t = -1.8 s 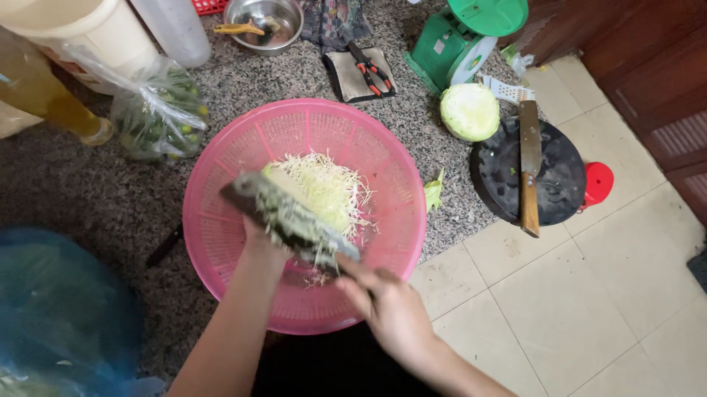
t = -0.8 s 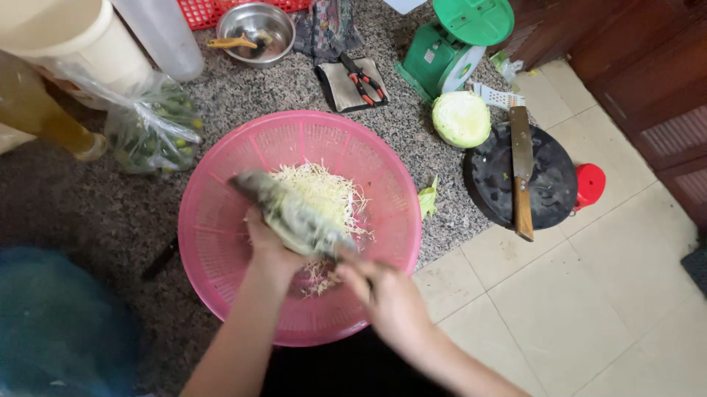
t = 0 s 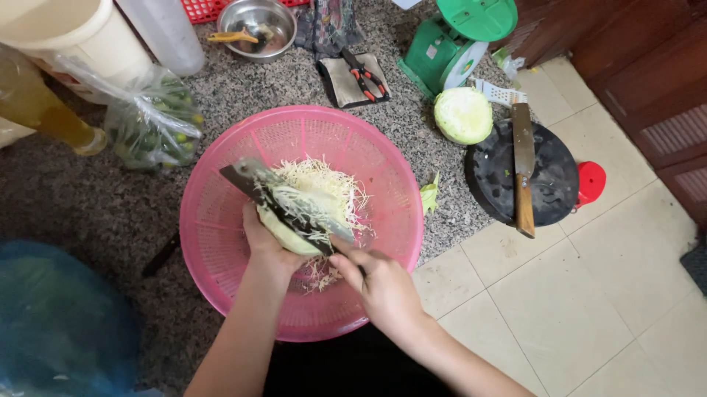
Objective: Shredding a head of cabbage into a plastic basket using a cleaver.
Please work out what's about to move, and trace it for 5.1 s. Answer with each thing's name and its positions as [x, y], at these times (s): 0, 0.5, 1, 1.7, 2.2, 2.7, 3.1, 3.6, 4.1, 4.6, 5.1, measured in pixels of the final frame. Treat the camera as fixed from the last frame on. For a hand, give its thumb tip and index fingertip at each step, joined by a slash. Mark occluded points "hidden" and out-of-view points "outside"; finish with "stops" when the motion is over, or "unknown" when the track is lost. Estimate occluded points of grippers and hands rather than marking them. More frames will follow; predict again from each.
pale green cabbage wedge: [289, 223] [281, 208] [300, 228] [292, 231] [282, 203] [286, 220] [291, 226] [280, 219] [298, 229] [292, 230] [280, 221]
dark steel cleaver: [291, 205] [289, 230] [292, 193] [299, 202] [291, 234] [287, 213] [285, 198] [310, 196] [297, 193] [272, 204] [288, 207]
left hand: [268, 196]/[305, 178] [264, 203]/[299, 187] [264, 208]/[300, 193] [255, 210]/[298, 202] [248, 194]/[284, 186] [251, 196]/[284, 187] [253, 196]/[284, 185] [242, 205]/[275, 197] [254, 208]/[294, 194] [257, 204]/[280, 186] [240, 208]/[266, 189]
right hand: [333, 257]/[331, 234] [335, 279]/[332, 268] [330, 238]/[326, 233] [337, 246]/[334, 233] [349, 293]/[342, 268] [332, 270]/[329, 246] [329, 246]/[327, 234] [351, 242]/[339, 250] [334, 250]/[331, 234] [322, 262]/[318, 244] [334, 252]/[337, 267]

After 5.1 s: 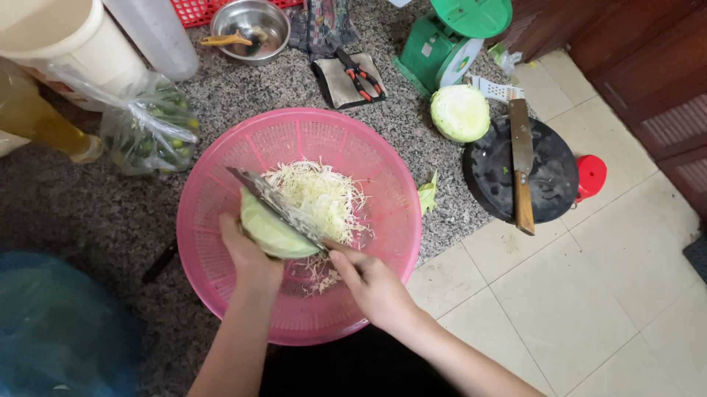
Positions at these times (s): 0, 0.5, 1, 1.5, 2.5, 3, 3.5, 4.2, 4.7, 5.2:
pale green cabbage wedge: [276, 226] [275, 216] [296, 221] [293, 232] [292, 227] [294, 225] [299, 228] [300, 227] [280, 222] [279, 224]
dark steel cleaver: [283, 212] [316, 191] [278, 188] [280, 203] [289, 207] [282, 202] [295, 201] [297, 191] [277, 216] [277, 215]
left hand: [235, 215]/[261, 195] [229, 202]/[268, 182] [258, 202]/[291, 186] [267, 204]/[296, 191] [255, 200]/[289, 185] [250, 195]/[288, 190] [255, 196]/[289, 194] [267, 200]/[292, 187] [236, 190]/[280, 175] [244, 200]/[279, 191]
right hand: [331, 255]/[334, 270] [348, 253]/[344, 232] [324, 254]/[320, 231] [325, 259]/[318, 238] [332, 259]/[327, 239] [330, 263]/[326, 240] [338, 254]/[333, 236] [331, 240]/[325, 237] [328, 272]/[322, 252] [321, 254]/[314, 244]

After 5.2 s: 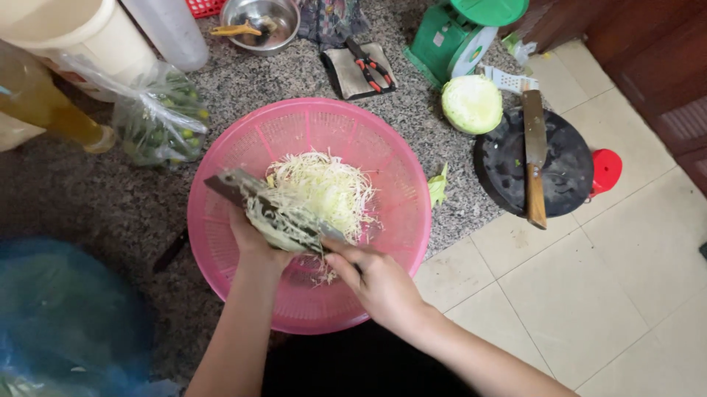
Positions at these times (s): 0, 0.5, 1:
pale green cabbage wedge: [282, 223] [284, 211] [278, 198]
dark steel cleaver: [278, 214] [318, 177] [285, 229]
right hand: [323, 252]/[316, 243] [344, 252]/[346, 224] [338, 281]/[333, 254]

